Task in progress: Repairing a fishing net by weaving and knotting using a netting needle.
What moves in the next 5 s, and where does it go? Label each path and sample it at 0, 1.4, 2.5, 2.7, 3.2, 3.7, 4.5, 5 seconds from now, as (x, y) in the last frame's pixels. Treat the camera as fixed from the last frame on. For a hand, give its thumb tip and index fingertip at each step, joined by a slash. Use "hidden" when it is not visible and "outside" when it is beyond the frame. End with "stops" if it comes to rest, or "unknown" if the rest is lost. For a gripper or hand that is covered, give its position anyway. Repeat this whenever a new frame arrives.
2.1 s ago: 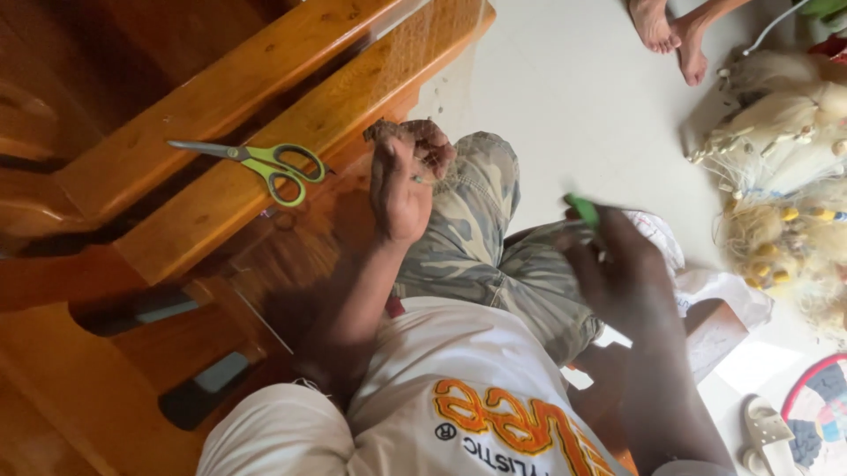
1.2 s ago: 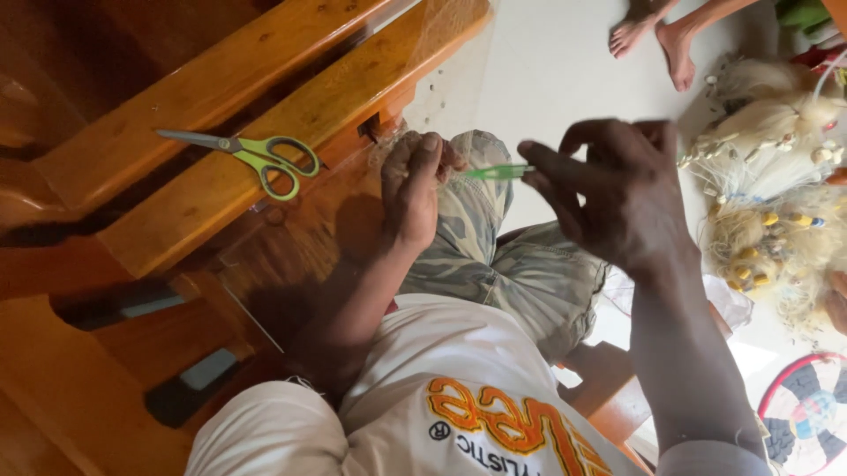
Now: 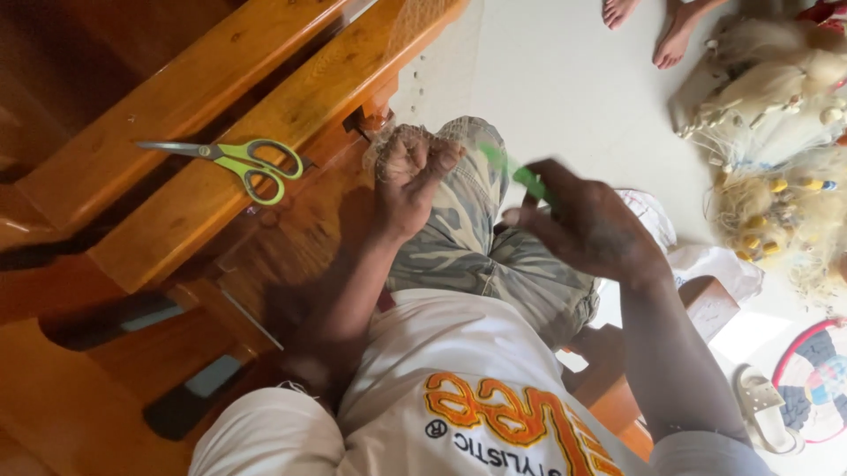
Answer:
green netting needle: (523, 176) hidden (496, 143) (494, 152) (468, 183) (534, 192) (652, 276) (564, 211)
fine translucent fishing net: (404, 136) (410, 145) (405, 135) (405, 136) (420, 146) (414, 135) (410, 132) (357, 98)
left hand: (445, 158)/(431, 167) (466, 164)/(471, 155) (434, 155)/(446, 166) (426, 146)/(435, 162) (442, 168)/(458, 172) (461, 161)/(428, 167) (466, 160)/(428, 164) (370, 118)/(374, 105)
right hand: (514, 213)/(524, 193) (547, 4)/(555, 87) (518, 144)/(523, 127) (514, 145)/(518, 141) (478, 196)/(478, 154) (519, 218)/(517, 199) (560, 263)/(545, 250) (532, 220)/(517, 211)

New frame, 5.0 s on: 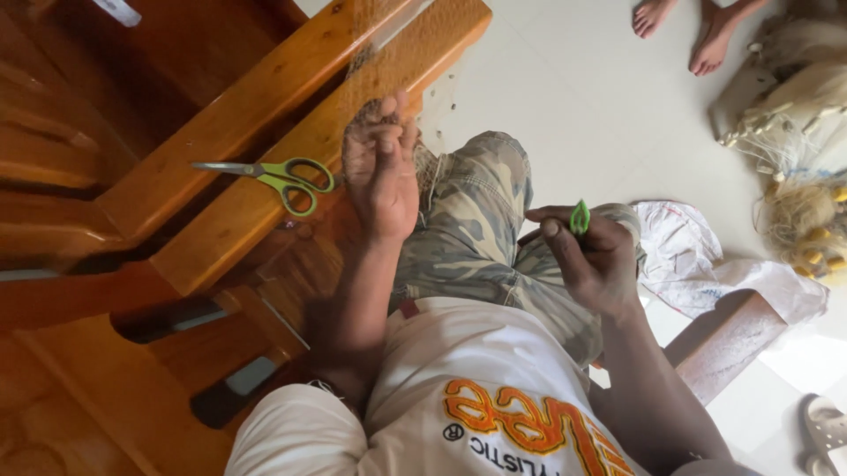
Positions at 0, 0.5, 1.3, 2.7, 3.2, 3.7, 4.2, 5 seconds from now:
green netting needle: (580, 219) (507, 174) (487, 158) (505, 289) (494, 161) (530, 176) (531, 232) (468, 274)
fine translucent fishing net: (380, 119) (410, 142) (421, 145) (402, 142) (416, 147) (426, 149) (410, 148) (417, 155)
left hand: (392, 137)/(396, 125) (408, 157)/(416, 155) (426, 163)/(440, 164) (460, 169)/(413, 168) (464, 195)/(433, 173) (466, 171)/(453, 173) (425, 166)/(420, 170) (460, 191)/(450, 196)
right hand: (548, 229)/(533, 221) (530, 186)/(515, 176) (510, 164)/(500, 171) (495, 309)/(485, 274) (514, 165)/(512, 145) (519, 181)/(499, 143) (525, 244)/(519, 220) (483, 275)/(465, 260)

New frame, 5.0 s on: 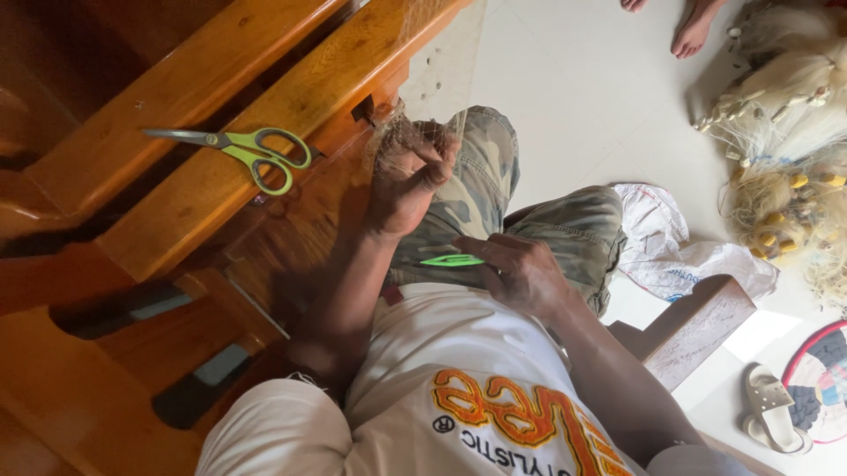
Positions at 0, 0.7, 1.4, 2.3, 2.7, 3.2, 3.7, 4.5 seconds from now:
green netting needle: (458, 260) (459, 272) (480, 310) (483, 134) (433, 147) (710, 31) (593, 198) (560, 168)
fine translucent fishing net: (408, 131) (407, 128) (404, 123) (407, 120) (418, 119) (403, 117) (401, 118) (408, 110)
left hand: (453, 173)/(442, 178) (451, 153)/(424, 154) (461, 164)/(424, 152) (425, 123)/(432, 135) (465, 140)/(455, 138) (423, 136)/(420, 138) (440, 141)/(420, 150) (431, 136)/(418, 131)
right hand: (473, 262)/(456, 246) (467, 267)/(448, 252) (478, 315)/(461, 263) (509, 127)/(509, 116) (462, 151)/(456, 121) (693, 78)/(725, 41) (583, 218)/(582, 204) (575, 184)/(562, 139)

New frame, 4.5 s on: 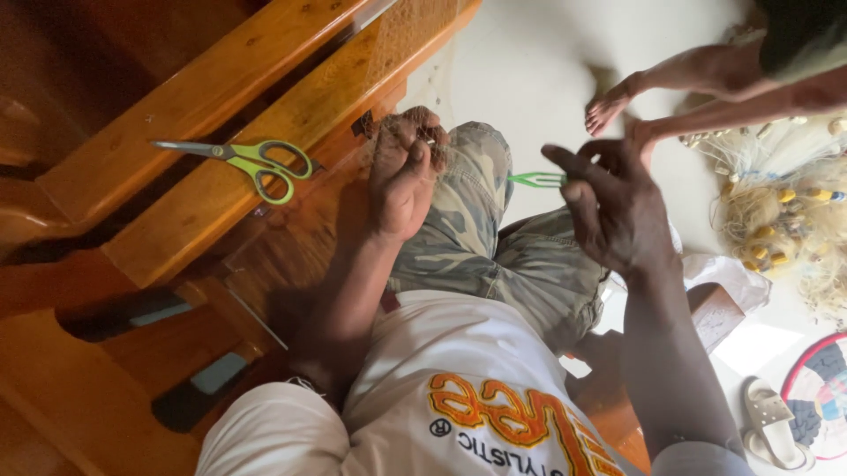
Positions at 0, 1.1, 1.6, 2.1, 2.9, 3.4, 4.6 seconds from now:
green netting needle: (547, 180) (510, 156) (482, 177) (622, 166) (649, 258) (516, 198) (670, 102)
fine translucent fishing net: (404, 126) (425, 135) (432, 121) (385, 117) (406, 128) (403, 125) (414, 135)
left hand: (426, 150)/(414, 145) (464, 163)/(454, 158) (461, 137)/(456, 138) (397, 129)/(385, 131) (421, 131)/(417, 145) (421, 126)/(426, 147) (457, 163)/(441, 160)
right hand: (561, 194)/(548, 153) (487, 170)/(496, 141) (467, 182)/(446, 186) (593, 190)/(581, 181) (637, 278)/(585, 201) (548, 191)/(521, 161) (631, 130)/(667, 106)

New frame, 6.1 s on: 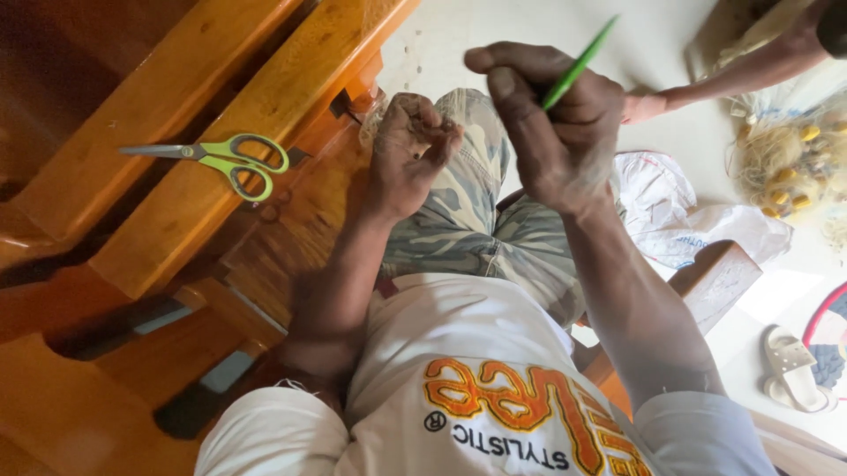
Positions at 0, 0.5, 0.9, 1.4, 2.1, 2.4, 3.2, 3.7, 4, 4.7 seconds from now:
green netting needle: (574, 70) (564, 237) (466, 287) (521, 133) (506, 136) (457, 154) (563, 139) (551, 208) (509, 241) (701, 178)
fine translucent fishing net: (401, 112) (389, 116) (391, 121) (387, 126) (412, 127) (438, 114) (412, 119) (414, 129) (421, 124) (412, 115)
left hand: (455, 137)/(438, 128) (422, 142)/(423, 143) (463, 147)/(433, 123) (423, 113)/(436, 138) (457, 114)/(468, 134) (488, 122)/(487, 130) (464, 138)/(479, 136) (478, 132)/(463, 154) (481, 124)/(448, 175) (440, 106)/(463, 116)
right hand: (501, 77)/(481, 61) (532, 241)/(508, 221) (461, 317)/(446, 253) (524, 140)/(527, 111) (501, 155)/(524, 93) (488, 154)/(482, 127) (562, 168)/(575, 156) (538, 223)/(533, 214) (493, 232)/(484, 225) (665, 193)/(641, 177)

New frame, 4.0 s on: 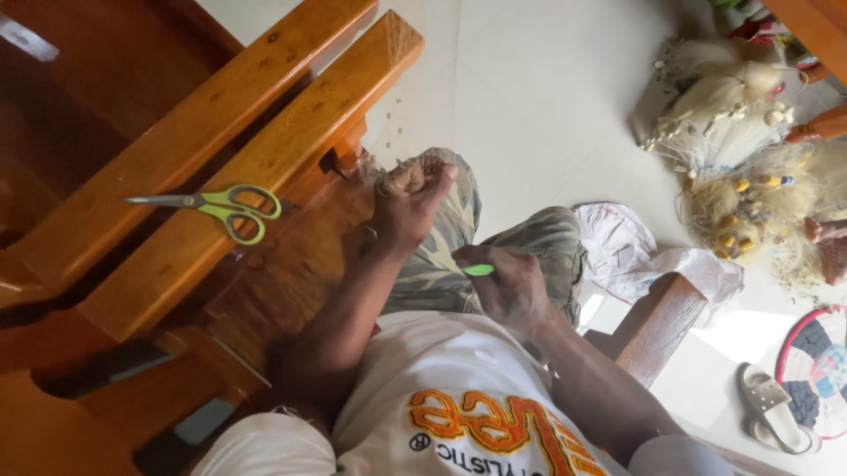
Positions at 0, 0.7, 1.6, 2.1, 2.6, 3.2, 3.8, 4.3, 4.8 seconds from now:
green netting needle: (479, 270) (614, 201) (500, 145) (496, 155) (609, 302) (499, 237) (461, 275) (340, 151) (221, 203)
green-handled scissors: (217, 205) (217, 205) (217, 205) (217, 205) (217, 205) (217, 205) (217, 205) (217, 205) (200, 200)
fine translucent fishing net: (400, 171) (392, 165) (385, 168) (397, 171) (420, 151) (384, 168) (367, 163) (350, 185) (371, 135)
left hand: (450, 170)/(424, 213) (415, 158)/(435, 165) (415, 164)/(437, 175) (440, 168)/(454, 178) (462, 147)/(475, 154) (415, 180)/(424, 185) (416, 167)/(418, 189) (416, 134)/(412, 139) (408, 148)/(410, 142)
right hand: (465, 262)/(457, 256) (590, 214)/(572, 203) (481, 147)/(495, 139) (470, 184)/(475, 150) (514, 265)/(514, 239) (497, 246)/(494, 237) (466, 276)/(455, 266) (351, 180)/(335, 137) (232, 213)/(229, 207)

